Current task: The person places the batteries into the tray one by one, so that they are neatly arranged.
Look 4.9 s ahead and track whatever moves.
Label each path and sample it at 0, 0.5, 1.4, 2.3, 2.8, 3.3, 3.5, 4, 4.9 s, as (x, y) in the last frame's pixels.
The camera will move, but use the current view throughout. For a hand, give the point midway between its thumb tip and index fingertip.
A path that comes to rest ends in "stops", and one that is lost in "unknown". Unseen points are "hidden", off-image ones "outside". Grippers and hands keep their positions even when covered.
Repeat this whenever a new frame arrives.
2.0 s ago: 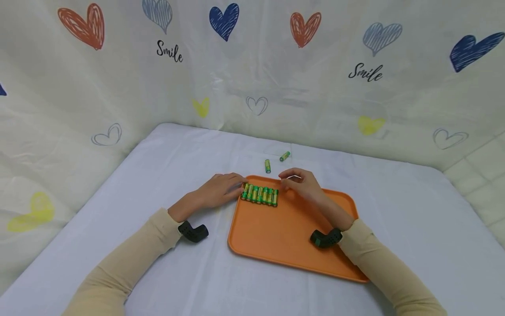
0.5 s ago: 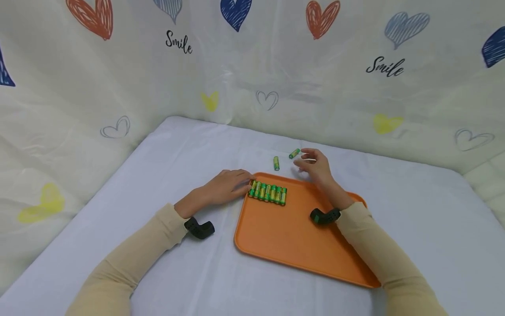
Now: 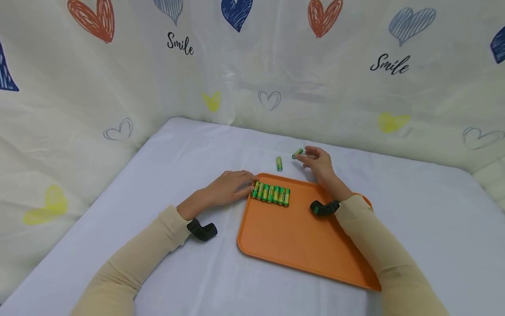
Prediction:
green battery: (297, 154) (298, 153) (298, 155) (299, 159) (300, 163) (300, 167) (299, 172) (295, 185) (293, 197)
right hand: (308, 151) (305, 151) (305, 154) (306, 158) (308, 161) (308, 167) (307, 171) (303, 186) (301, 197)

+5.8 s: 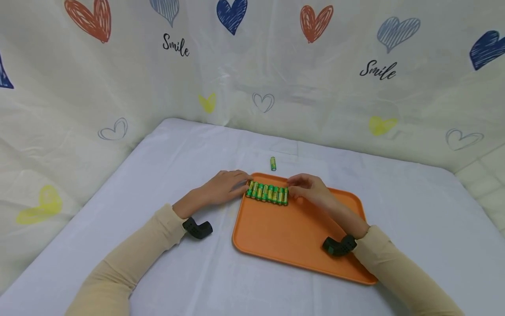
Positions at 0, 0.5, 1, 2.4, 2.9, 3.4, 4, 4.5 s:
green battery: (273, 163) (273, 163) (273, 163) (273, 163) (274, 165) (278, 167) (286, 169) (290, 171)
right hand: (295, 186) (294, 179) (291, 173) (281, 163) (281, 165) (284, 167) (292, 169) (298, 171)

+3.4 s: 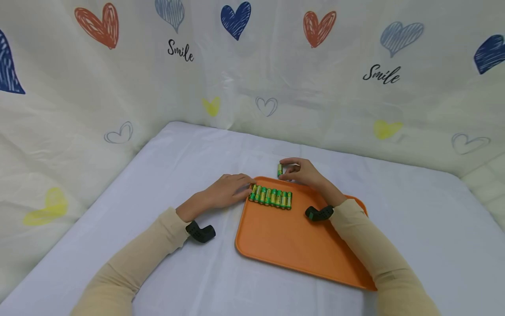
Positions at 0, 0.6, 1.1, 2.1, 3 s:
green battery: (280, 170) (288, 172) (292, 175) (296, 192) (294, 204)
right hand: (287, 170) (295, 172) (300, 174) (304, 193) (303, 202)

